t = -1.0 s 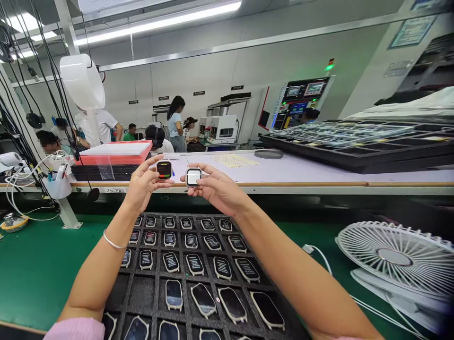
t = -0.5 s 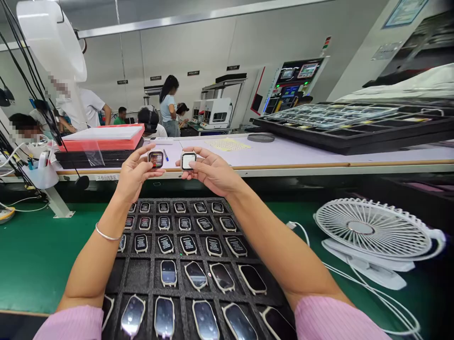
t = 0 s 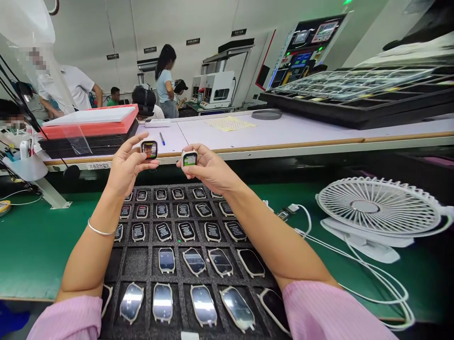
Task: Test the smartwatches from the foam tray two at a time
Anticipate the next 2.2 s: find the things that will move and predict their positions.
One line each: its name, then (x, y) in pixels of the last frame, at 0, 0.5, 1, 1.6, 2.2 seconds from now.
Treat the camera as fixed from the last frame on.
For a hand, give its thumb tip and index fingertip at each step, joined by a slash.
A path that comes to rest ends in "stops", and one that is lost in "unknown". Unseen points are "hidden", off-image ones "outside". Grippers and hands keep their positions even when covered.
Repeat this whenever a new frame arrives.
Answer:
silver square smartwatch: (149, 149) (159, 155) (162, 159) (154, 105) (141, 108)
silver square smartwatch: (189, 160) (190, 161) (189, 161) (182, 103) (168, 103)
left hand: (147, 155)/(148, 135) (159, 161)/(159, 140) (161, 162)/(162, 145) (151, 115)/(154, 83) (146, 118)/(138, 88)
right hand: (181, 169)/(184, 152) (183, 168)/(183, 152) (186, 170)/(183, 151) (184, 86)/(176, 85) (170, 113)/(163, 85)

